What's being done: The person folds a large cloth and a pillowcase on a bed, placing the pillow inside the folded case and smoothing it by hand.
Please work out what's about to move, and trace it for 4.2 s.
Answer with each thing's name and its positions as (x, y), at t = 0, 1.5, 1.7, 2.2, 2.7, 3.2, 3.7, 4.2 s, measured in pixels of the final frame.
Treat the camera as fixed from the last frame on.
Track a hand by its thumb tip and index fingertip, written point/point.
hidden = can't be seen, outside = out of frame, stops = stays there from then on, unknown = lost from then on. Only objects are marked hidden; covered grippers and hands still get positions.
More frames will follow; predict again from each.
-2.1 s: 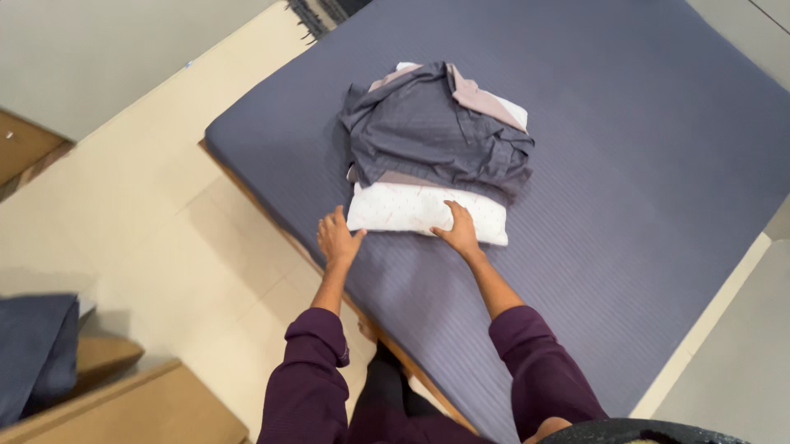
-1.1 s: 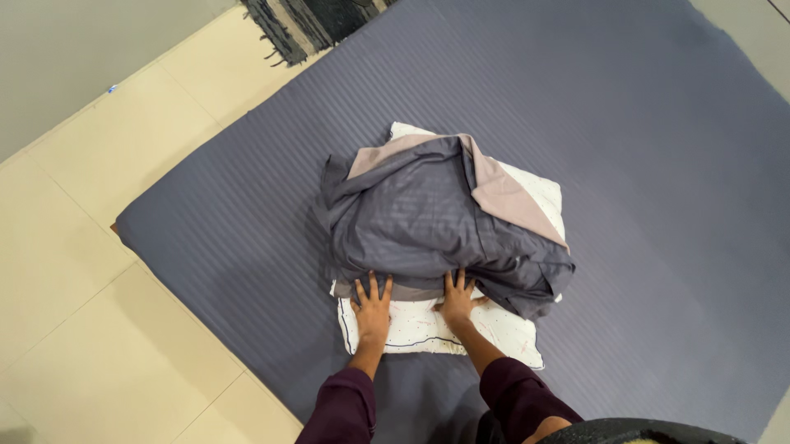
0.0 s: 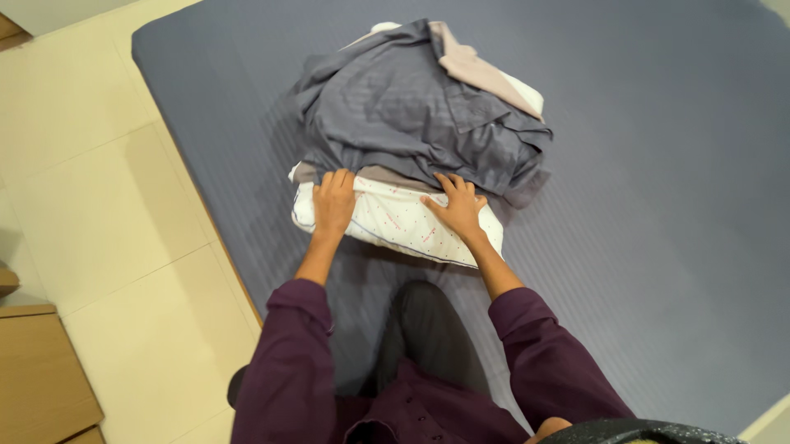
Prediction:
white dotted pillow: (397, 216) (344, 241) (344, 241) (367, 227) (465, 135) (471, 171) (472, 191) (462, 195)
white dotted pillow: (522, 95) hidden (623, 50) (577, 61) stops
grey striped pillowcase: (413, 113) (499, 66) (487, 79) (489, 93) stops
grey striped pillowcase: hidden (358, 145) (358, 145) (373, 155) (509, 96) (513, 129) (513, 147) (508, 154)
taupe pillow protector: (389, 176) (389, 176) (389, 176) (329, 213) (450, 120) hidden hidden hidden
pinkish beige pillow protector: (475, 70) (590, 4) (586, 45) (559, 102) stops
left hand: (352, 187)/(352, 179) outside (359, 51)/(335, 26) (319, 197)/(305, 182) (431, 121)/(416, 74) (440, 184)/(433, 147) (440, 198)/(431, 167) (432, 173)/(439, 158)
right hand: (422, 202)/(436, 175) (595, 110)/(631, 101) (549, 136)/(589, 136) (436, 231)/(448, 232) (527, 203)/(540, 214) (517, 211)/(544, 237) (522, 224)/(549, 240) (513, 236)/(534, 263)

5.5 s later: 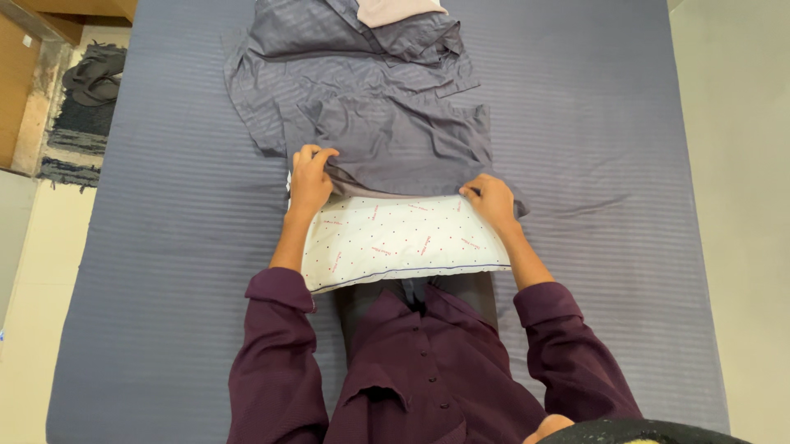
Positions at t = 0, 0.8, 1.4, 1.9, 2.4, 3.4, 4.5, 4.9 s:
grey striped pillowcase: (401, 148) (496, 134) (534, 135) stops
taupe pillow protector: (383, 194) (390, 178) (417, 175) (413, 185) (406, 176) (380, 111) (387, 140) (399, 117)
left hand: (320, 174)/(336, 154) (313, 188)/(304, 192) (389, 203)/(398, 194) (360, 198)/(363, 184) (361, 169)/(364, 158) (301, 150)/(289, 138) (339, 208)/(322, 203) (335, 90)/(334, 83)
right hand: (463, 190)/(465, 188) (623, 140)/(636, 138) (404, 212)/(405, 184) (432, 207)/(438, 212) (449, 177)/(450, 164) (482, 140)/(483, 128) (485, 176)/(490, 163) (497, 122)/(489, 116)

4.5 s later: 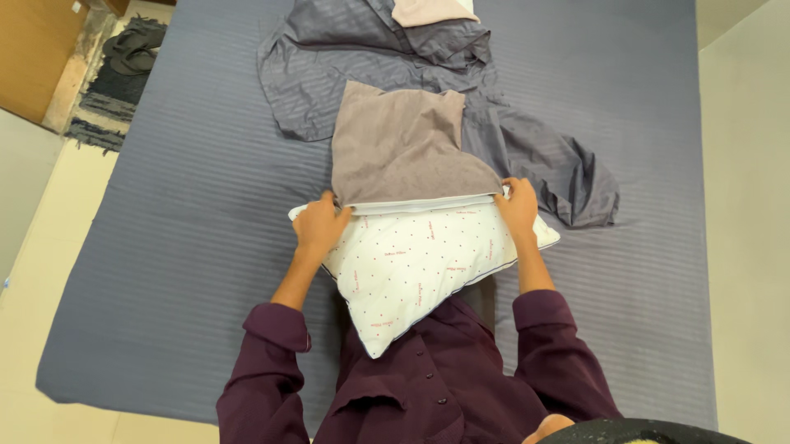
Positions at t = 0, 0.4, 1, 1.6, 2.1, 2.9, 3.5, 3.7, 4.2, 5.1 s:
white dotted pillow: (413, 253) (413, 253) (413, 253) (436, 244) (418, 283) (429, 269) (424, 252) (406, 251) (428, 257) (414, 260)
taupe pillow protector: (405, 148) (420, 127) (449, 126) (408, 119) (401, 124) (417, 115) (421, 113) (393, 110) (419, 111) (413, 111)
left hand: (350, 209)/(334, 202) (361, 94)/(360, 87) (388, 166)/(380, 157) (374, 193)/(372, 188) (353, 161)/(349, 163) (381, 155)/(371, 149) (368, 154)/(365, 147) (338, 154)/(333, 149) (373, 148)/(365, 149) (368, 179)/(372, 172)
right hand: (498, 195)/(504, 183) (516, 143)/(508, 137) (518, 210)/(522, 207) (501, 119)/(501, 120) (486, 160)/(491, 160) (410, 174)/(417, 170) (400, 179)/(421, 156) (393, 177)/(409, 155) (414, 189)/(419, 172) (405, 172)/(413, 163)

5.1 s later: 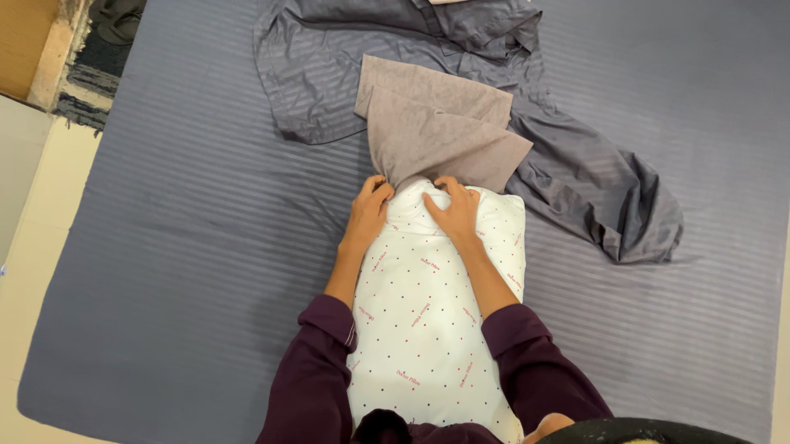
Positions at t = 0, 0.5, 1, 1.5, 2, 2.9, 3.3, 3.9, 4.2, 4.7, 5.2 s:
white dotted pillow: (430, 302) (453, 311) stops
taupe pillow protector: (438, 126) (438, 127) (440, 137) (449, 138) (447, 131) (449, 131) (450, 136) (445, 139) (449, 143) (453, 149) (443, 141)
left hand: (384, 202)/(388, 196) (389, 194)/(393, 188) (385, 201)/(376, 191) (384, 197)/(385, 192) (398, 182)/(396, 169) (472, 187)/(473, 182) (448, 190)/(450, 186) (388, 194)/(382, 182) (389, 199)/(385, 185) (381, 232)/(376, 217) (385, 201)/(393, 190)
right hand: (425, 196)/(434, 186) (418, 172)/(423, 165) (522, 198)/(531, 199) (525, 188)/(531, 182) (527, 182)/(522, 179) (531, 206)/(540, 191) (534, 228)/(540, 223) (518, 208)/(518, 204) (530, 207)/(537, 204) (544, 243)/(550, 238) (526, 228)/(532, 222)

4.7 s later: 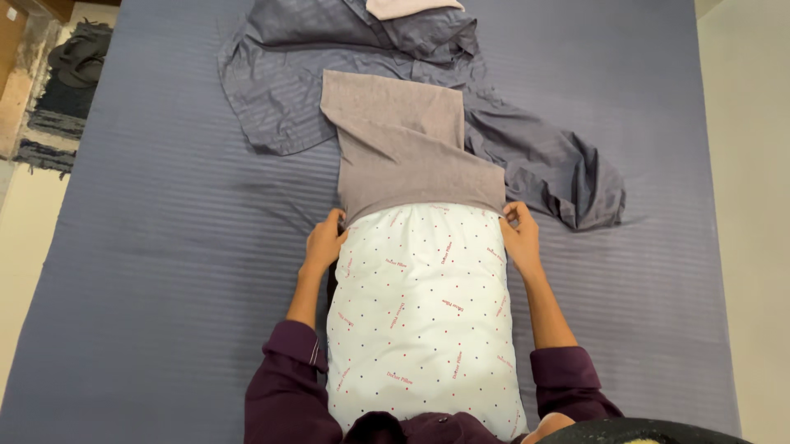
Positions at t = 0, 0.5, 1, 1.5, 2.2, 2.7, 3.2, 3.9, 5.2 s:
left hand: (349, 230)/(343, 215) (350, 198)/(356, 186) (352, 212)/(345, 209) (396, 194)/(397, 192) (354, 213)/(345, 206) (352, 216)/(340, 211) (354, 218)/(348, 208) (344, 233)/(337, 218) (354, 234)/(348, 221)
right hand: (500, 221)/(504, 216) (484, 214)/(488, 208) (480, 208)/(486, 207) (434, 203)/(441, 190) (481, 212)/(481, 205) (482, 213)/(480, 203) (484, 212)/(482, 203) (491, 227)/(494, 220) (469, 226)/(469, 228)

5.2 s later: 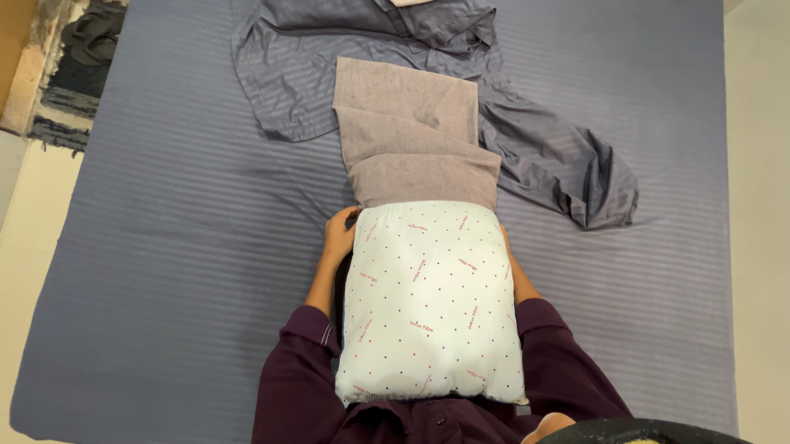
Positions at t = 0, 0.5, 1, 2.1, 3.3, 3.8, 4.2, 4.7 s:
left hand: (362, 218)/(357, 205) (358, 207)/(361, 202) (361, 209)/(363, 205) (384, 196)/(385, 193) (360, 214)/(356, 195) (360, 197)/(358, 192) (358, 210)/(354, 195) (349, 232)/(343, 223)
right hand: (477, 214)/(477, 217) (489, 214)/(486, 215) (491, 222)/(484, 222) (471, 203)/(475, 194) (504, 216)/(507, 211) (503, 201)/(500, 190) (495, 215)/(497, 196) (494, 223)/(498, 210)

